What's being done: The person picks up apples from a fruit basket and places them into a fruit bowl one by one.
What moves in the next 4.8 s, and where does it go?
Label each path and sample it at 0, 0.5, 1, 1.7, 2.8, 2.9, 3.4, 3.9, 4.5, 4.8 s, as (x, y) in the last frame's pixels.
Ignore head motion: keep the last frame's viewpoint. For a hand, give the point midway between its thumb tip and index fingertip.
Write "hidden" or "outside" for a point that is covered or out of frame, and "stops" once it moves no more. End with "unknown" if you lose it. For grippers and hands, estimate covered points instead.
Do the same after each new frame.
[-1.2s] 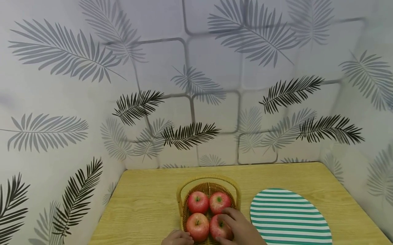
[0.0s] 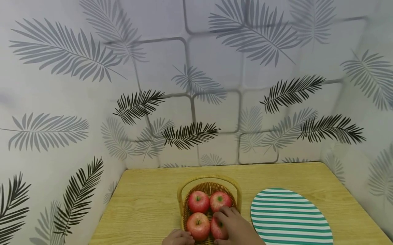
red apple: (222, 227) (222, 227) (222, 227) (223, 227) (230, 226) (231, 224) (234, 225) (241, 227) (245, 228) (252, 227)
right hand: (213, 221) (212, 221) (212, 220) (212, 218) (220, 216) (220, 215) (224, 215) (229, 216) (234, 218) (238, 218)

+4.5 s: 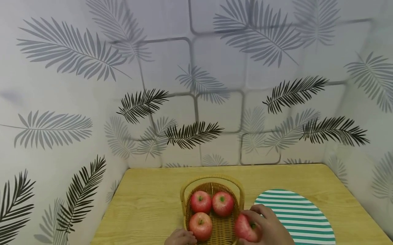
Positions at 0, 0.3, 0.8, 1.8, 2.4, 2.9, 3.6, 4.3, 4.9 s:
red apple: (248, 227) (255, 227) (259, 223) (269, 214) (271, 208) (272, 206) (274, 203) stops
right hand: (237, 218) (241, 218) (245, 214) (256, 205) (259, 201) (259, 198) (260, 195) stops

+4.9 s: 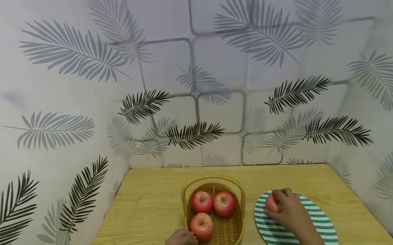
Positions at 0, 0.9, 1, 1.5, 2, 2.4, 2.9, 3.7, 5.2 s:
right hand: (263, 196) (259, 198) (258, 199) (253, 202) (248, 210) (246, 215) (243, 220) (236, 225) (213, 226)

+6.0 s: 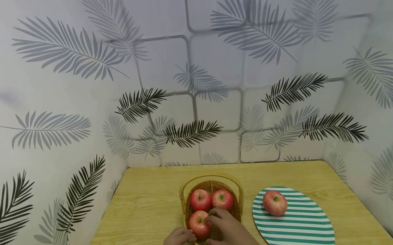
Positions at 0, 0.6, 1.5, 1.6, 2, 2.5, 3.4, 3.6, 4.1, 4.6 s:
orange-red apple: (200, 225) (200, 225) (200, 225) (200, 225) (200, 225) (200, 225) (207, 227) (207, 228) (210, 227) (215, 225)
right hand: (205, 223) (203, 222) (198, 218) (198, 218) (196, 218) (196, 217) (201, 218) (202, 219) (204, 218) (208, 216)

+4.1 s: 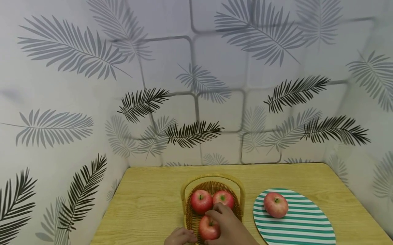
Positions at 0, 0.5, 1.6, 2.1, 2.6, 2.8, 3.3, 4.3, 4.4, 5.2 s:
orange-red apple: (211, 228) (215, 226) (225, 228) (229, 228) (232, 230) (235, 230) (247, 230) (263, 233) (265, 232) (275, 232)
right hand: (205, 219) (209, 217) (216, 219) (221, 218) (226, 220) (227, 219) (237, 219) (253, 222) (254, 221) (262, 220)

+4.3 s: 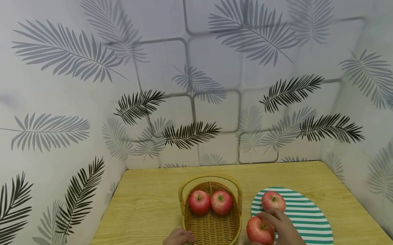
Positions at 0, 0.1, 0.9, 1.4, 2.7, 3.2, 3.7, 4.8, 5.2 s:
orange-red apple: (260, 231) (262, 231) (273, 231) (278, 231) (287, 224) (292, 221) (295, 218) (298, 206) (298, 204)
right hand: (251, 221) (252, 220) (260, 219) (264, 218) (274, 214) (279, 212) (282, 209) (287, 199) (286, 198)

